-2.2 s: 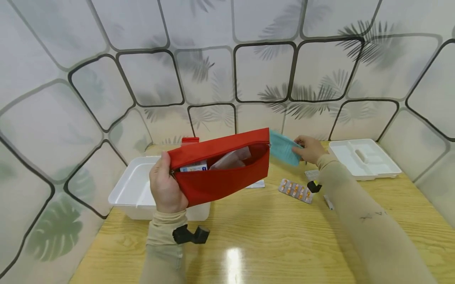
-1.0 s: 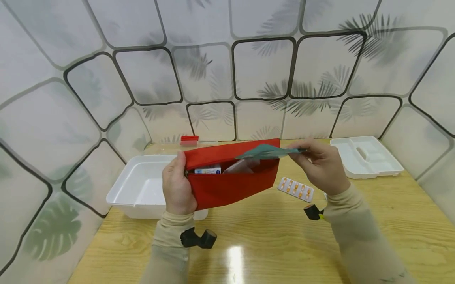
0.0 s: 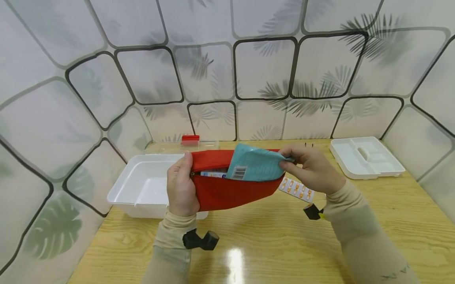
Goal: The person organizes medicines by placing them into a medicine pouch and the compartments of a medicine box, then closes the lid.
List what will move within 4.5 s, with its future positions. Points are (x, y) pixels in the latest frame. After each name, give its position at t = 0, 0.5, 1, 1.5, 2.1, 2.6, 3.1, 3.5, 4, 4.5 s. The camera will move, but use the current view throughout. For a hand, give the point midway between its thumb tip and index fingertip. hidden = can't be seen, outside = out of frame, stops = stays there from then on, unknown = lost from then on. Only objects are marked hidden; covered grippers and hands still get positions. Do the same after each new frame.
red zippered pouch: (235, 181) (233, 183) (234, 183) (235, 184) (235, 185) (235, 182) (227, 174) (204, 160) (197, 158) (199, 158)
teal sachet: (257, 163) (247, 166) (249, 166) (245, 175) (240, 186) (240, 181) (236, 169) (208, 154) (201, 150) (205, 150)
white and pale blue printed packet: hidden hidden hidden (233, 153) (233, 153) (233, 153) (233, 153) (233, 153) (233, 153) (238, 169)
left hand: (197, 155) (198, 155) (199, 155) (201, 156) (206, 158) (198, 156) (182, 152) (153, 149) stops
right hand: (279, 165) (271, 173) (270, 175) (264, 184) (261, 196) (264, 185) (276, 156) (283, 146) (250, 162) (249, 172)

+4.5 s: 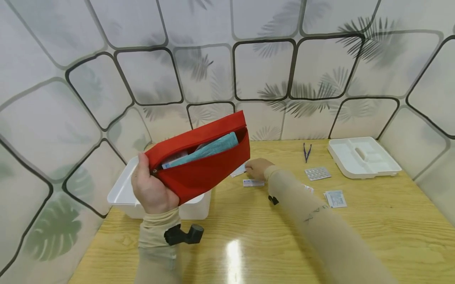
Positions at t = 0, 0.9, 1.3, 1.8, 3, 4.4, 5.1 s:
red zippered pouch: (200, 158) (223, 165) (225, 167) (226, 167) (237, 173) (237, 177) (241, 181)
teal sachet: (206, 150) (231, 159) (232, 159) (233, 160) (243, 166) (245, 170) (251, 177)
white and pale blue printed packet: (240, 169) (276, 167) (277, 167) (278, 165) (309, 110) (266, 157) (268, 164)
left hand: (151, 149) (177, 150) (178, 150) (179, 150) (194, 153) (197, 153) (204, 154)
right hand: (249, 172) (279, 165) (281, 166) (282, 167) (317, 117) (281, 156) (278, 158)

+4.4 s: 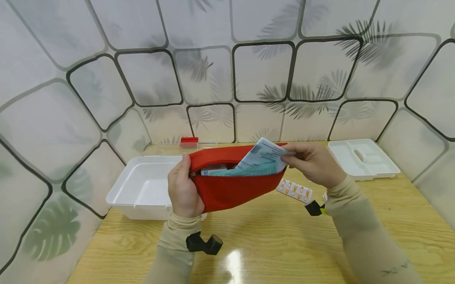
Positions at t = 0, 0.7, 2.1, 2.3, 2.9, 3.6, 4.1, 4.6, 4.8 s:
white and pale blue printed packet: (262, 157) (261, 164) (245, 169) (244, 168) (243, 167) (241, 166) (241, 166) stops
blue plastic tweezers: (306, 154) (306, 154) (306, 154) (306, 154) (306, 154) (305, 153) (304, 149) (306, 134) (309, 131)
right hand: (280, 157) (277, 159) (277, 165) (294, 155) (309, 158) (311, 160) (310, 156) (308, 143) (312, 144)

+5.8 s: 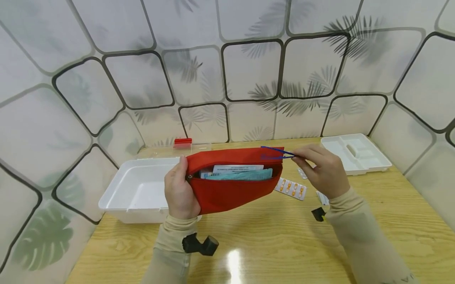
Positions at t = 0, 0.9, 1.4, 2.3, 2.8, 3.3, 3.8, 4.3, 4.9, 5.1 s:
red zippered pouch: (235, 179) (236, 180) (238, 181) (242, 181) (251, 180) (263, 174) (270, 172) (265, 173) (253, 165) (254, 164)
teal sachet: (240, 175) (242, 176) (244, 178) (248, 180) (252, 183) (252, 179) (260, 173) (266, 168) (257, 156) (261, 155)
white and pale blue printed packet: (238, 168) (240, 169) (242, 171) (244, 172) (246, 175) (248, 172) (255, 166) (260, 161) (252, 150) (256, 150)
blue plastic tweezers: (278, 154) (270, 168) hidden hidden hidden hidden hidden hidden hidden hidden
left hand: (192, 156) (194, 157) (196, 157) (197, 157) (202, 158) (215, 158) (236, 173) (238, 171) (235, 164) (239, 165)
right hand: (292, 157) (277, 171) (276, 175) (290, 157) (302, 152) (313, 147) unknown

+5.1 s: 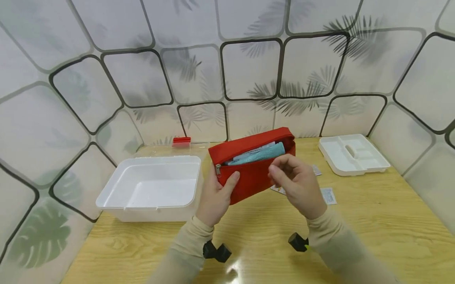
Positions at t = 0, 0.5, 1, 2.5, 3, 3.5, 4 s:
red zippered pouch: (252, 164) (261, 162) (260, 157) (263, 165) stops
teal sachet: (258, 155) (272, 157) (273, 153) (277, 165) (272, 169) (275, 168) (276, 165)
left hand: (236, 164) (248, 173) (253, 178) (241, 172) (239, 178) (241, 178) (236, 178)
right hand: (271, 168) (245, 183) (247, 183) (247, 190) (244, 192) (252, 192) (256, 190)

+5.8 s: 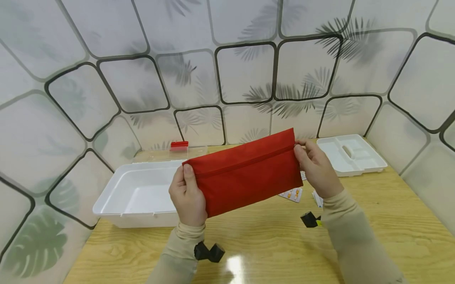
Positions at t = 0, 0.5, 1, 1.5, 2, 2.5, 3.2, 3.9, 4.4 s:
red zippered pouch: (245, 173) (246, 175) (247, 172) (219, 170) (174, 164) (155, 173) (171, 183) (182, 184) hidden
white medicine box with clear lid and red latch: (148, 193) (148, 193) (148, 193) (148, 193) (148, 193) (151, 211) (176, 200) (182, 192) (183, 192)
left hand: (193, 165) (196, 161) (202, 157) (183, 164) (139, 161) (122, 168) (139, 176) (154, 176) unknown
right hand: (290, 147) (283, 152) (282, 151) (252, 155) (216, 172) (193, 187) (221, 179) (224, 174) (224, 175)

